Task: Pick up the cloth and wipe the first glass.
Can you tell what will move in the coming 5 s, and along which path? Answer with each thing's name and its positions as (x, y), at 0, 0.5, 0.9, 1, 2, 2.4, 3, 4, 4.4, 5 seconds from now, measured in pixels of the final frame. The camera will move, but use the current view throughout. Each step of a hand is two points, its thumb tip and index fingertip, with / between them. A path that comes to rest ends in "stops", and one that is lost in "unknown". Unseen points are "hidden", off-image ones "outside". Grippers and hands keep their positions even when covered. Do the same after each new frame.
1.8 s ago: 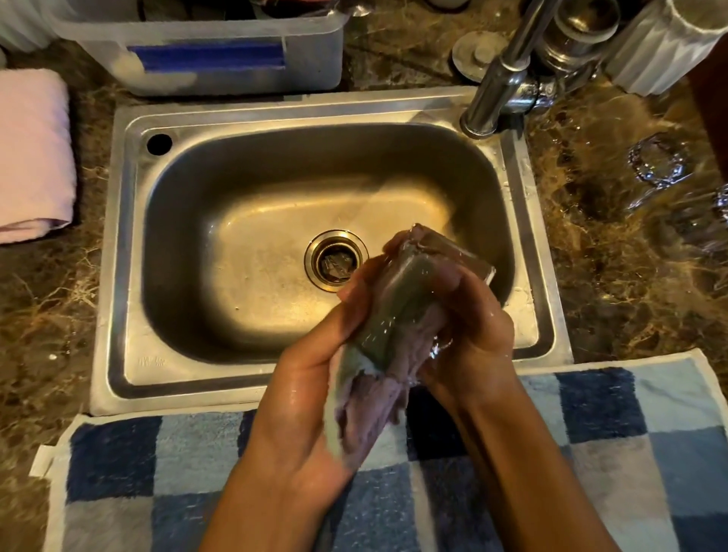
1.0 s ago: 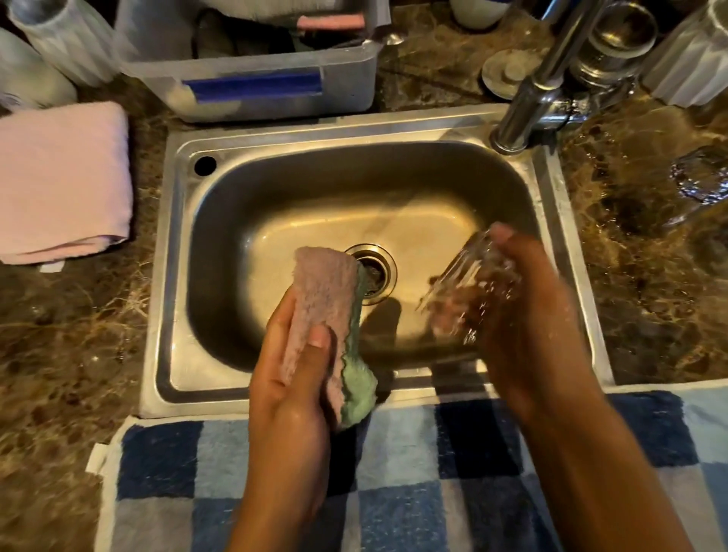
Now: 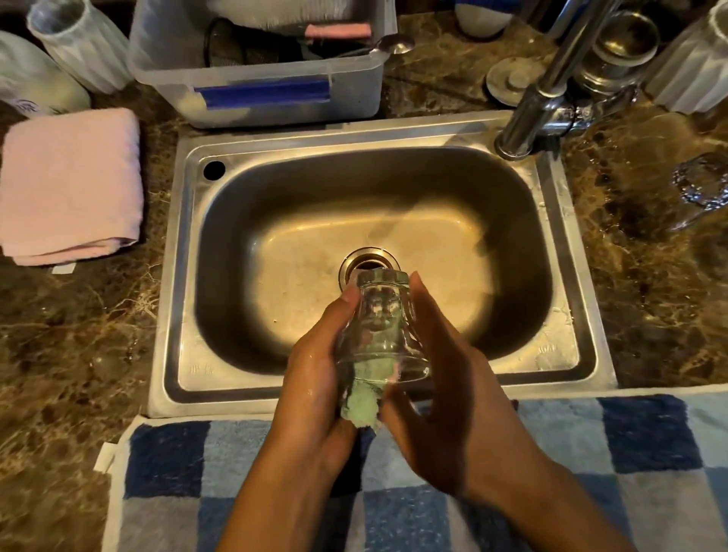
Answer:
pink and green cloth: (367, 370) (375, 297) (370, 307) (366, 310) (360, 318) (339, 279) (355, 317) (373, 271) (379, 283) (500, 345)
clear faceted glass: (382, 328) (398, 305) (392, 305) (390, 308) (352, 280) (368, 299) (358, 289) (393, 297) (382, 284) (516, 365)
left hand: (369, 293)/(399, 299) (436, 311)/(387, 252) (381, 305)/(372, 265) (376, 309)/(366, 263) (347, 285)/(345, 261) (353, 291)/(336, 249) (355, 290)/(352, 263) (378, 291)/(378, 253) (384, 287)/(373, 253) (520, 368)/(497, 296)
right hand: (376, 366)/(394, 263) (416, 325)/(420, 298) (391, 326)/(389, 312) (392, 337)/(388, 318) (373, 311)/(371, 275) (362, 317)/(382, 259) (362, 319)/(379, 243) (385, 323)/(391, 234) (401, 309)/(423, 246) (571, 367)/(575, 334)

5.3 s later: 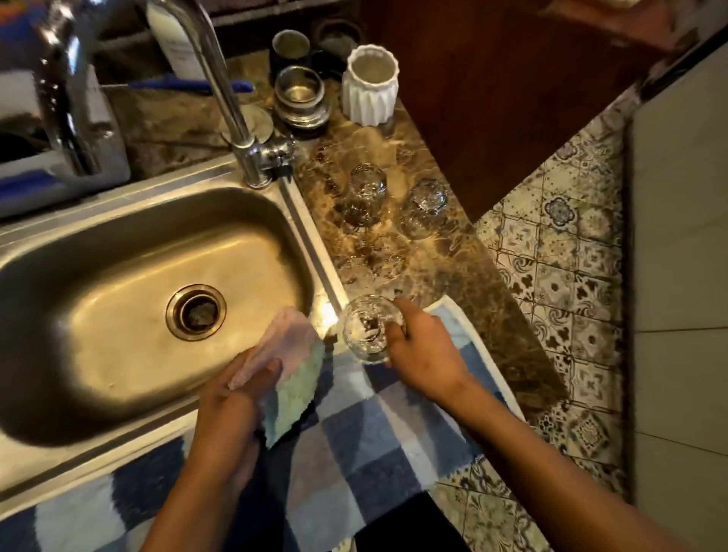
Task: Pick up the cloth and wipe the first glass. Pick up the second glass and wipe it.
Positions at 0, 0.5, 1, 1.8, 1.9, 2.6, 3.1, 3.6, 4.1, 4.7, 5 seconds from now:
pink and green cloth: (284, 366) (309, 372) (309, 374) (266, 361) (258, 360) (101, 431) (48, 478) (103, 440) (79, 449) (91, 451) (81, 437)
clear faceted glass: (371, 328) (405, 288) stops
clear faceted glass: (364, 196) (364, 196) (364, 196) (362, 190) (361, 185) (172, 353) (128, 417) (148, 408) (115, 411) (103, 414) (107, 401)
left hand: (277, 365)/(282, 340) (301, 369)/(309, 359) (301, 369)/(308, 361) (251, 372)/(264, 350) (236, 366)/(255, 345) (82, 427)/(104, 384) (21, 476)/(85, 425) (153, 423)/(121, 396) (92, 410)/(114, 396) (88, 386)/(124, 390) (112, 413)/(111, 399)
right hand: (391, 320)/(386, 303) (431, 290)/(423, 281) (428, 226)/(445, 238) (350, 201)/(366, 171) (348, 196)/(361, 162) (177, 347)/(180, 312) (121, 410)/(127, 388) (138, 356)/(164, 400) (111, 367)/(117, 388) (101, 363)/(104, 373) (103, 350)/(125, 405)

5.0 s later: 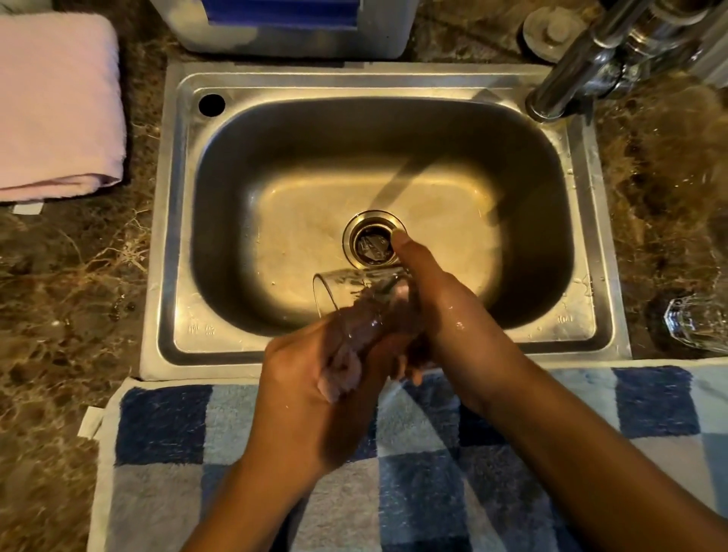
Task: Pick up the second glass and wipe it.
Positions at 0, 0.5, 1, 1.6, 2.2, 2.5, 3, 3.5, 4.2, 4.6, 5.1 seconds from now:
pink and green cloth: (358, 347) (333, 364) (337, 386) (344, 398) (380, 368) (315, 359) (367, 325) (373, 330) (336, 290) (379, 264) (413, 286)
clear faceted glass: (364, 310) (358, 333) (377, 349) (373, 359) (391, 318) (456, 294) (409, 333) (407, 343) (373, 314) (401, 283) (438, 313)
left hand: (405, 333)/(407, 314) (370, 319)/(384, 317) (351, 322)/(380, 326) (347, 329)/(385, 334) (404, 383)/(415, 343) (321, 372)/(321, 306) (372, 332)/(364, 272) (391, 367)/(379, 282) (349, 311)/(346, 250) (361, 310)/(362, 219) (400, 342)/(415, 243)
right hand: (396, 245)/(372, 323) (391, 287)/(361, 295) (382, 327)/(376, 304) (360, 339)/(379, 298) (418, 257)/(379, 283) (480, 246)/(444, 250) (382, 267)/(363, 324) (409, 274)/(350, 302) (368, 327)/(374, 267) (386, 309)/(401, 238) (430, 335)/(440, 288)

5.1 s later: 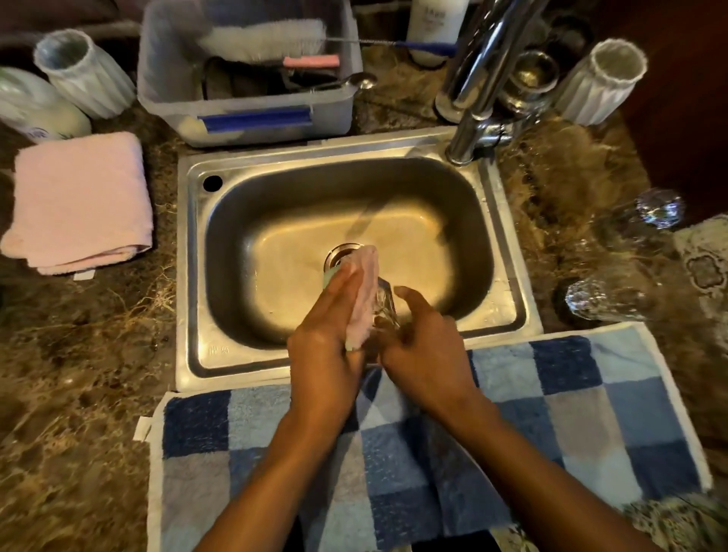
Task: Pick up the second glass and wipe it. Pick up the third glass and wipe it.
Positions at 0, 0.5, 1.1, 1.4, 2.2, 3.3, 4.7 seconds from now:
pink and green cloth: (359, 296) (428, 341) (399, 343) (374, 329) (378, 329) (324, 354) (490, 371)
clear faceted glass: (381, 313) (460, 368) (433, 370) (424, 372) (412, 354) (394, 383) outside
left hand: (358, 336)/(355, 268) (403, 386)/(425, 294) (387, 378)/(404, 297) (379, 378)/(401, 287) (363, 365)/(409, 275) (343, 377)/(338, 293) (497, 376)/(495, 359)
right hand: (377, 328)/(383, 296) (445, 372)/(446, 345) (421, 379)/(411, 366) (416, 374)/(405, 383) (403, 364)/(396, 365) (407, 392)/(413, 318) outside/(723, 372)

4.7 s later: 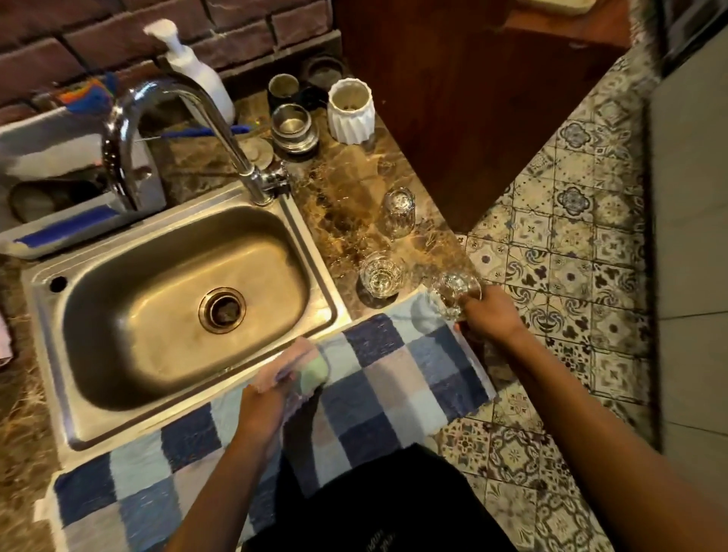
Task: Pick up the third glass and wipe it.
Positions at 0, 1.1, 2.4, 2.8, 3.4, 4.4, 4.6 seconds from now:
pink and green cloth: (293, 369) (291, 378) (188, 343) (91, 432) (20, 481) (12, 530) outside
clear faceted glass: (455, 294) (427, 255) (410, 265) stops
clear faceted glass: (397, 212) (397, 212) (276, 239) (145, 368) (27, 458) (38, 457) (35, 456)
left hand: (299, 371)/(298, 358) (291, 380)/(290, 368) (164, 349)/(174, 326) (79, 434)/(91, 407) (59, 472)/(51, 440) (38, 503)/(25, 470) (14, 494)/(34, 454)
right hand: (466, 300)/(461, 312) (439, 268)/(438, 273) (284, 228)/(286, 214) (153, 366)/(150, 327) outside/(45, 434) outside/(71, 445) (31, 393)/(39, 449)

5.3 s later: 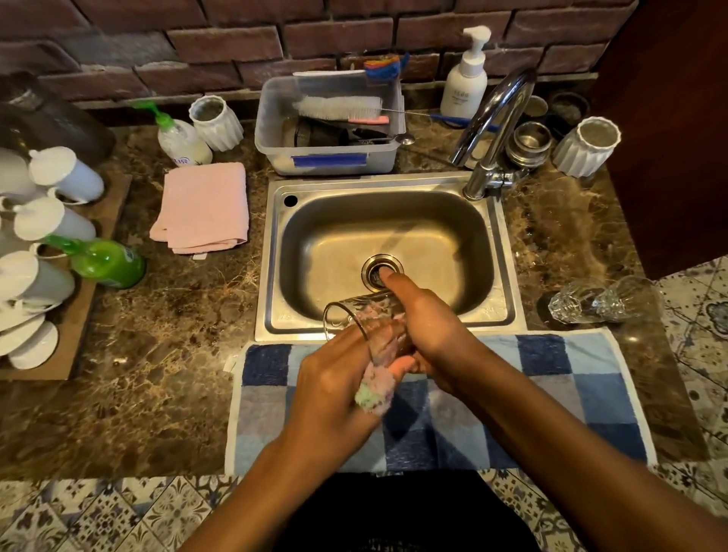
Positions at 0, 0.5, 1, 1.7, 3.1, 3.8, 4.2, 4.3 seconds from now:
pink and green cloth: (377, 364) (333, 348) (330, 363) (324, 353) (321, 296) (312, 264) (329, 284) (319, 279)
clear faceted glass: (366, 324) (362, 327) (356, 324) (359, 317) (345, 313) (347, 288) (353, 288) (349, 295)
left hand: (414, 364)/(407, 324) (370, 333)/(372, 308) (357, 330)/(374, 307) (323, 331)/(342, 324) (327, 316)/(321, 272) (321, 300)/(310, 247) (338, 296)/(339, 263) (329, 308)/(328, 267)
right hand: (381, 268)/(366, 319) (373, 293)/(357, 302) (356, 292)/(362, 268) (342, 341)/(370, 277) (351, 332)/(352, 253) (349, 300)/(359, 256) (366, 310)/(359, 260) (359, 311)/(359, 258)

